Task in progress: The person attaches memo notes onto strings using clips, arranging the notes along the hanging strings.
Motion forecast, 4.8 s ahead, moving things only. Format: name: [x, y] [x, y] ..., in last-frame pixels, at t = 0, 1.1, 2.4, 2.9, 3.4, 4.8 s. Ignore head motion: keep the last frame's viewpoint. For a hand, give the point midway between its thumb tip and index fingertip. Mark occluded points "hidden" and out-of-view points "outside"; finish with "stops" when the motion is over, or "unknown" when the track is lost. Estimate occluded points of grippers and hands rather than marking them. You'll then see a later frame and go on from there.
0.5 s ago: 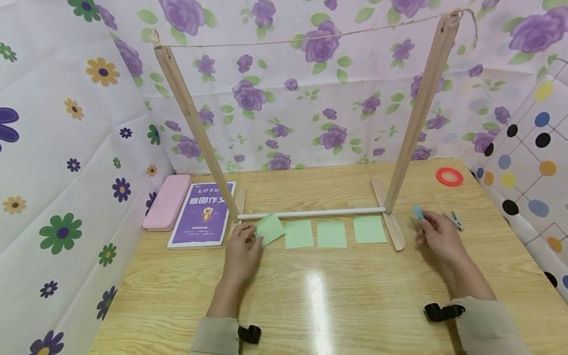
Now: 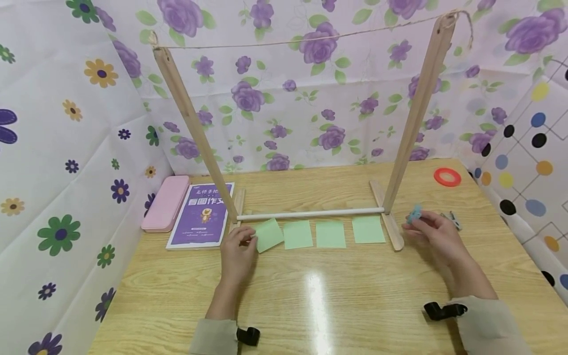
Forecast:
green memo note: [268, 235] [268, 235] [251, 192] [244, 178] [239, 166] [211, 125]
light blue clothespin: [414, 215] [402, 213] [358, 164] [336, 141] [313, 122] [256, 16]
left hand: [254, 234] [252, 231] [238, 194] [230, 180] [224, 168] [196, 135]
right hand: [402, 217] [397, 206] [357, 162] [335, 140] [314, 118] [259, 5]

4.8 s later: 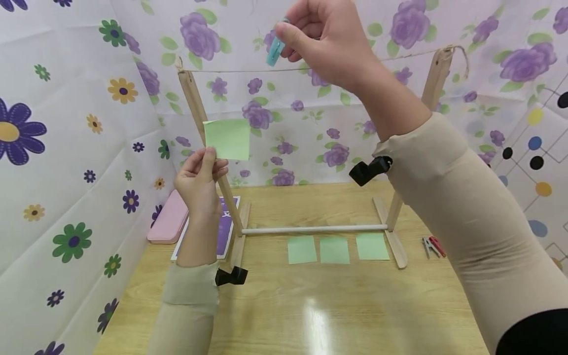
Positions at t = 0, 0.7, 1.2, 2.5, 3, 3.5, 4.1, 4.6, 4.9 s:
green memo note: [227, 139] [221, 119] [215, 113] [211, 104] [210, 101] [209, 100] [210, 107] [205, 112] [204, 114]
light blue clothespin: [277, 46] [230, 49] [210, 58] [207, 71] [204, 68] [202, 71] [208, 79] stops
left hand: [211, 148] [205, 129] [199, 125] [194, 115] [192, 114] [191, 113] [193, 117] [197, 125] [203, 136]
right hand: [277, 36] [224, 30] [202, 41] [197, 59] [195, 56] [193, 62] [192, 32] [229, 94] [257, 141]

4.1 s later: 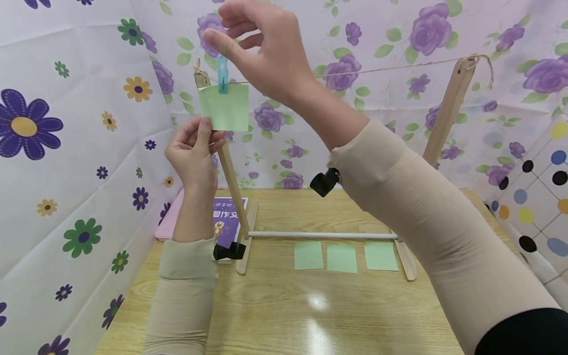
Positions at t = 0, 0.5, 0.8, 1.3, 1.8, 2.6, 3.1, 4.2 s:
left hand: [207, 118] [210, 126] [216, 137] [230, 163] [258, 205] [274, 235] [282, 244] [291, 248]
right hand: [211, 33] [246, 97] [271, 144] [305, 184] [344, 203] [382, 227] [408, 231] [423, 251]

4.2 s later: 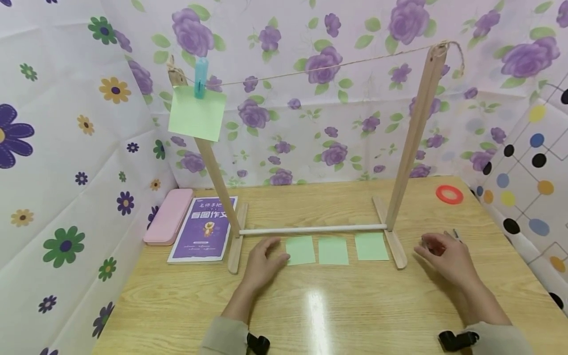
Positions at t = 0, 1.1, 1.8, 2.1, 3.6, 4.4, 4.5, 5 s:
green memo note: [300, 250] [298, 250] [297, 253] [296, 252] [292, 215] [293, 195] [293, 192] [291, 176]
gray clothespin: hidden [426, 247] [433, 237] [431, 233] [410, 211] [386, 192] [384, 188] [372, 167]
left hand: [281, 245] [282, 260] [282, 261] [282, 260] [279, 223] [278, 202] [279, 199] [273, 183]
right hand: [411, 240] [417, 251] [428, 235] [429, 231] [410, 207] [387, 185] [385, 181] [373, 159]

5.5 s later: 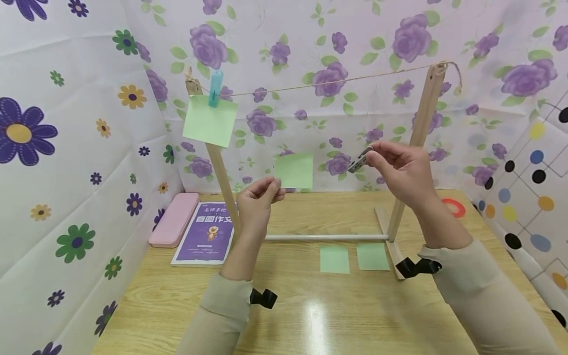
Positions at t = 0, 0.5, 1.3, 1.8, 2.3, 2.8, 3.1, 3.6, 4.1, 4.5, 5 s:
green memo note: [294, 171] [295, 163] [295, 152] [297, 143] [297, 135] [293, 130] [286, 128] [281, 125] stops
gray clothespin: [360, 161] [350, 140] [324, 92] [311, 69] [305, 74] [297, 82] [290, 86] [279, 90] [276, 94] stops
left hand: [276, 179] [278, 171] [278, 161] [279, 154] [278, 147] [275, 142] [269, 141] [264, 139] [261, 137] stops
right hand: [361, 155] [351, 136] [326, 84] [310, 57] [301, 60] [291, 67] [283, 71] [270, 76] [267, 82] [268, 86] [268, 87]

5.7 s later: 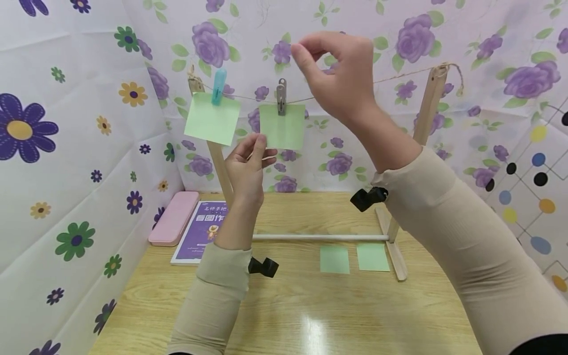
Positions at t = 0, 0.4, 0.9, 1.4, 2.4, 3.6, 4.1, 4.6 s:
left hand: [262, 136] [264, 137] [267, 142] [274, 164] [303, 226] [314, 247] [320, 246] [320, 253]
right hand: [288, 55] [321, 96] [336, 152] [349, 181] [408, 214] [428, 234] [432, 240] [426, 244]

